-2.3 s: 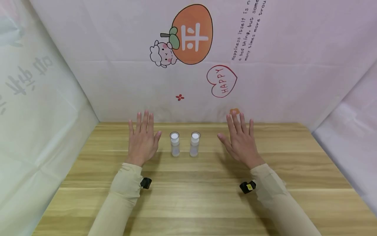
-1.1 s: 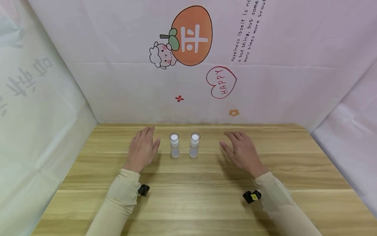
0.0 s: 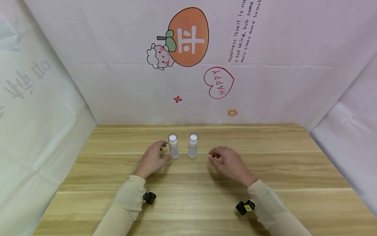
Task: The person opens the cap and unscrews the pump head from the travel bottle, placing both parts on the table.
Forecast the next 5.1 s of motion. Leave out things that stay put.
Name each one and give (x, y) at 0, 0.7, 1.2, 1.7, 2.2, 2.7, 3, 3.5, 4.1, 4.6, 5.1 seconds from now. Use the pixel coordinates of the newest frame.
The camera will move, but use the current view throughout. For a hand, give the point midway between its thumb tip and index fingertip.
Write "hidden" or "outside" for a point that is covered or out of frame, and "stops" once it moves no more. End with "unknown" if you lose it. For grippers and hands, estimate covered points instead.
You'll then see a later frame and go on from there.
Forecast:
clear travel bottle: (174, 150) (174, 151) (175, 152) (179, 155) (184, 158) (188, 161) (190, 163) (192, 166) stops
clear plastic cap: (173, 138) (173, 139) (174, 140) (179, 145) (186, 148) (194, 153) (199, 156) (202, 159) (205, 161) stops
white pump head: (173, 140) (173, 141) (174, 142) (179, 147) (186, 150) (193, 155) (197, 157) (201, 161) stops
left hand: (173, 149) (178, 150) (180, 152) (184, 156) (189, 158) (194, 162) (195, 166) (198, 168) (199, 169) stops
right hand: (213, 157) (208, 162) (207, 163) (206, 162) (205, 161) (205, 158) (205, 158) (204, 161) stops

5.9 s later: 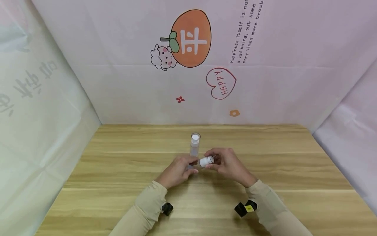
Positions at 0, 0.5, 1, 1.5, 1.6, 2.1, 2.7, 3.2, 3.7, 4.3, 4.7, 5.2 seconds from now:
clear plastic cap: (208, 161) (208, 161) (207, 161) (207, 161) (208, 161) (207, 161) (207, 161) (207, 161) (208, 160) (209, 160) (214, 159) (221, 153)
right hand: (208, 163) (208, 163) (208, 163) (208, 163) (208, 163) (207, 163) (207, 163) (208, 163) (208, 162) (210, 161) (210, 161) (217, 156)

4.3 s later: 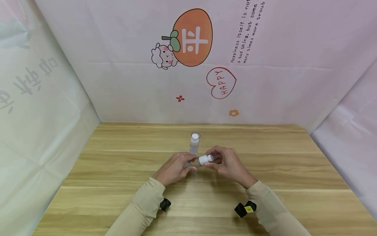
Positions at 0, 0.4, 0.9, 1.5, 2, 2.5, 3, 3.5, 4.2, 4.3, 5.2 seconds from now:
clear plastic cap: (209, 159) (213, 158) (220, 153) (236, 147) (247, 148) (251, 150) (254, 150) (255, 149) stops
right hand: (209, 160) (210, 160) (217, 155) (234, 147) (245, 147) (253, 149) (255, 150) (256, 148) (257, 148) (257, 147) (253, 144)

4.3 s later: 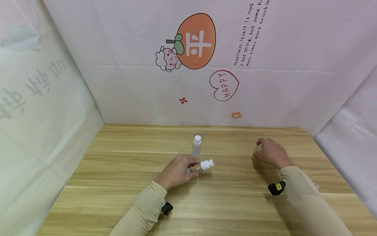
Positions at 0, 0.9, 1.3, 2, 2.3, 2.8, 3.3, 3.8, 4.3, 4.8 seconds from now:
right hand: (259, 149) (255, 146) (248, 150) (234, 160) (227, 163) (218, 165) (212, 166) stops

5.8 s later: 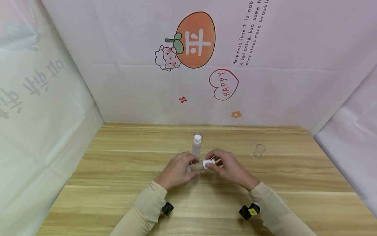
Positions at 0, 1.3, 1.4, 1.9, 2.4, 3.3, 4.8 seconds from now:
white pump head: (209, 163) (210, 163) (210, 163) (209, 162) (209, 162) (210, 163) (216, 160)
right hand: (209, 163) (209, 164) (209, 164) (211, 165) (210, 165) (212, 163) (216, 160)

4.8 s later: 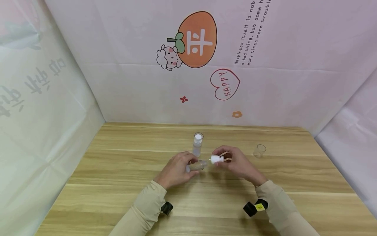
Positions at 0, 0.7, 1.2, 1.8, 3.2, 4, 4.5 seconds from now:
clear travel bottle: (196, 167) (195, 166) (194, 166) (192, 165) (182, 159) (158, 147) (147, 145)
white pump head: (217, 159) (214, 155) stops
left hand: (201, 168) (199, 167) (199, 167) (198, 166) (188, 159) (163, 144) (150, 143)

